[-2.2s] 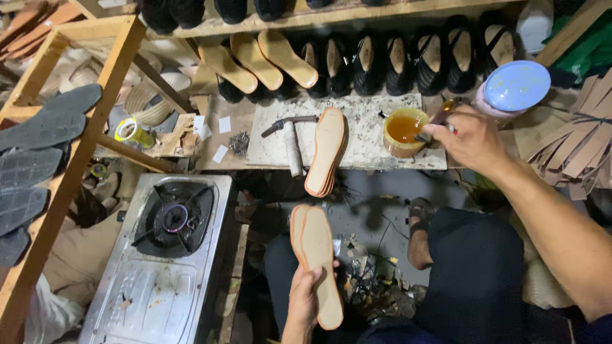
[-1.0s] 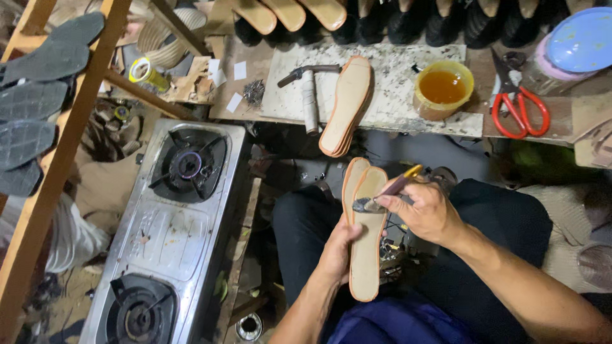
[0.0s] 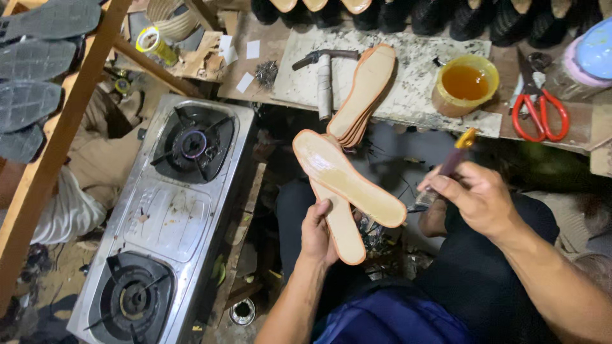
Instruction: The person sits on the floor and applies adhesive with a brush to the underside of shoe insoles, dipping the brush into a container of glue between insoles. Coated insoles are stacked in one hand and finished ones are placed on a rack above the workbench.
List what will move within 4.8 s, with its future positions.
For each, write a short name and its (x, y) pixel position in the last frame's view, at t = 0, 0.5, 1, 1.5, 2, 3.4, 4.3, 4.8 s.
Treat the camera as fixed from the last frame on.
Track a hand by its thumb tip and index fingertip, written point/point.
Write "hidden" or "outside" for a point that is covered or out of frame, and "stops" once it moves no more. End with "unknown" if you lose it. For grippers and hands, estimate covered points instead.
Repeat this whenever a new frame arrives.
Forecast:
glue brush with dark handle and yellow tip: (447, 169) (487, 119) (505, 66) (451, 136) (418, 182) (423, 182) (400, 257) (437, 223)
tan insole with orange edge: (348, 180) (343, 191) (355, 217) (382, 218) (376, 209) (382, 214) (349, 186) (321, 176)
tan insole with orange edge: (339, 220) (335, 226) (338, 231) (356, 232) (355, 222) (361, 213) (335, 207) (321, 209)
left hand: (326, 199)/(344, 181) (329, 196)/(344, 177) (342, 213)/(355, 193) (363, 219)/(379, 196) (361, 207)/(375, 189) (370, 224)/(379, 194) (336, 185)/(345, 168) (309, 185)/(307, 160)
right hand: (436, 181)/(427, 184) (462, 133)/(461, 130) (488, 75)/(499, 79) (437, 150)/(435, 140) (407, 194)/(406, 188) (407, 188)/(408, 177) (388, 258)/(383, 247) (420, 227)/(421, 214)

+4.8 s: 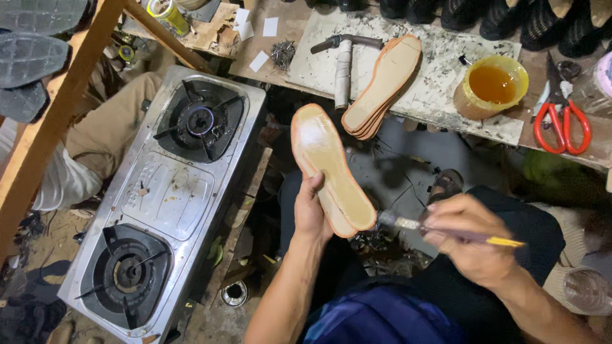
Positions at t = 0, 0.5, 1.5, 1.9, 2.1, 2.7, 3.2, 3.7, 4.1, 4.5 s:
glue brush with dark handle and yellow tip: (449, 230) (393, 189) outside outside (462, 16) (530, 71) (558, 77) (436, 164) (409, 195) (536, 79)
tan insole with orange edge: (333, 170) (348, 176) outside outside outside stops
tan insole with orange edge: (328, 203) (320, 186) (303, 188) (303, 189) (303, 193) (334, 216) (346, 222) (376, 231) (377, 235) (365, 231)
left hand: (318, 178)/(318, 151) (330, 189)/(319, 160) (299, 197)/(309, 180) (299, 199)/(309, 182) (300, 203)/(305, 180) (330, 212)/(323, 176) (344, 222)/(347, 183) (377, 237)/(374, 174) (375, 239)/(383, 180) (366, 224)/(375, 188)
right hand: (431, 232)/(434, 219) (382, 221)/(392, 178) outside (445, 1)/outside (455, 25)/outside (516, 77)/(517, 76) (538, 83)/(537, 89) (412, 171)/(424, 164) (401, 209)/(403, 196) (513, 89)/(524, 87)

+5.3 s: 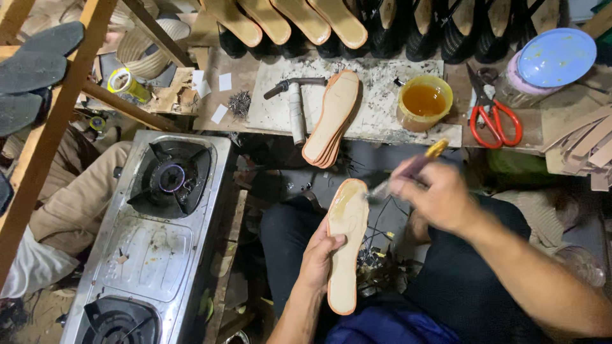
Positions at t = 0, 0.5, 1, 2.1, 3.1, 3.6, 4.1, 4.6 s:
glue brush with dark handle and yellow tip: (409, 169) (391, 193) (448, 124) (444, 123) (361, 256) (374, 276) (409, 206) (399, 232)
tan insole with orange edge: (345, 246) (345, 243) (326, 245) (329, 240) (333, 215) (332, 214) (353, 234) (350, 232)
left hand: (342, 240)/(347, 203) (336, 232)/(343, 197) (317, 233)/(315, 201) (310, 228)/(318, 196) (320, 218)/(319, 180) (317, 221)/(320, 180) (338, 251)/(346, 202) (334, 243)/(341, 197)
right hand: (395, 184)/(396, 177) (379, 204)/(379, 199) (424, 136)/(432, 131) (436, 125)/(431, 124) (350, 268)/(348, 254) (362, 275)/(358, 265) (384, 208)/(392, 199) (375, 235)/(380, 224)

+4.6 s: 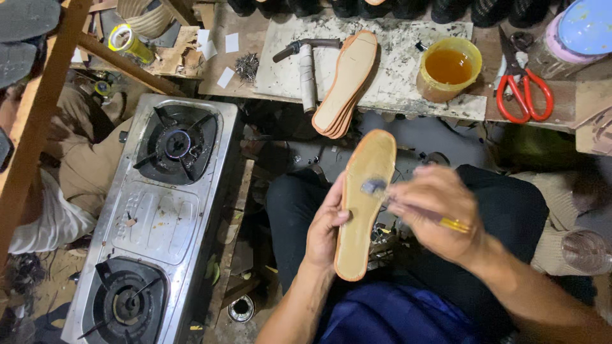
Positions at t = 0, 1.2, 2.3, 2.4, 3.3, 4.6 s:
glue brush with dark handle and yellow tip: (416, 207) (394, 219) outside outside outside outside
tan insole with orange edge: (362, 205) (334, 181) outside outside outside outside
left hand: (345, 216)/(354, 169) (328, 190)/(303, 161) (314, 190)/(308, 171) (314, 191)/(308, 173) (319, 191)/(315, 175) (321, 193)/(320, 180)
right hand: (390, 210)/(397, 198) (386, 221)/(386, 197) outside outside outside outside

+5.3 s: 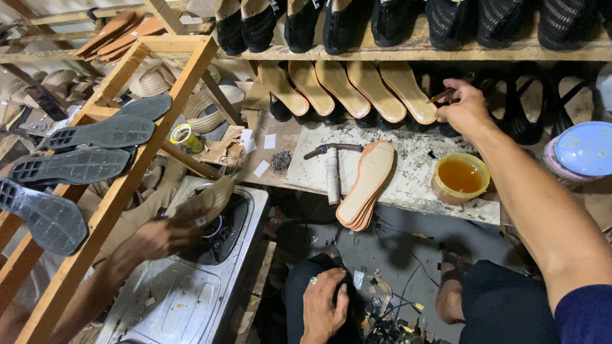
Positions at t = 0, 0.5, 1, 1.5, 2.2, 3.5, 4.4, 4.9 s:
glue brush with dark handle and yellow tip: (447, 93) (445, 95) (449, 92) (445, 99) (365, 237) (474, 230) (507, 153) (424, 258)
stack of tan insoles: (366, 185) (366, 185) (366, 185) (366, 185) (362, 205) (365, 341) (352, 321) (380, 315)
left hand: (343, 288)/(343, 274) (343, 287)/(343, 274) (344, 286)/(343, 274) (342, 284)/(343, 275) (343, 280)/(350, 272) outside/(377, 321) (346, 317)/(359, 300) (378, 329)/(388, 300)
right hand: (439, 113)/(444, 84) (437, 110)/(443, 84) (439, 109)/(445, 82) (441, 108)/(440, 91) (364, 249)/(351, 235) (453, 234)/(448, 221) (493, 163)/(500, 161) (408, 271)/(413, 264)

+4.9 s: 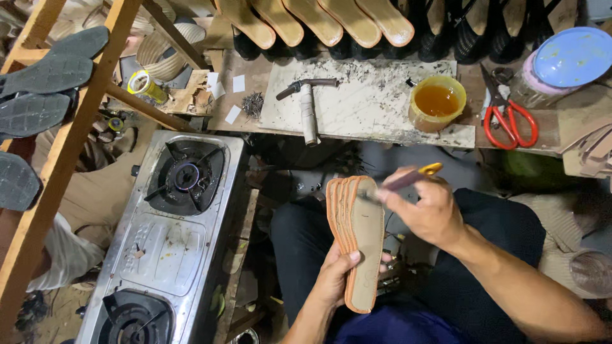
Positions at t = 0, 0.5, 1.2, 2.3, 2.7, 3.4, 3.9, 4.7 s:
glue brush with dark handle and yellow tip: (400, 183) (387, 208) (434, 188) (415, 166) (403, 196) (395, 248) (417, 182) (420, 214)
stack of tan insoles: (360, 241) (356, 234) (321, 224) (360, 245) (353, 236) (345, 230) (361, 247) (315, 220)
left hand: (357, 252)/(367, 227) (341, 236)/(369, 222) (321, 230)/(334, 210) (350, 254)/(363, 228) (346, 243)/(357, 219) (341, 238)/(347, 214) (355, 260)/(362, 230) (323, 232)/(316, 207)
right hand: (384, 196)/(389, 189) (377, 225)/(373, 223) (414, 204)/(415, 199) (405, 182)/(404, 175) (395, 210)/(394, 206) (386, 264)/(383, 257) (392, 199)/(394, 190) (405, 221)/(406, 204)

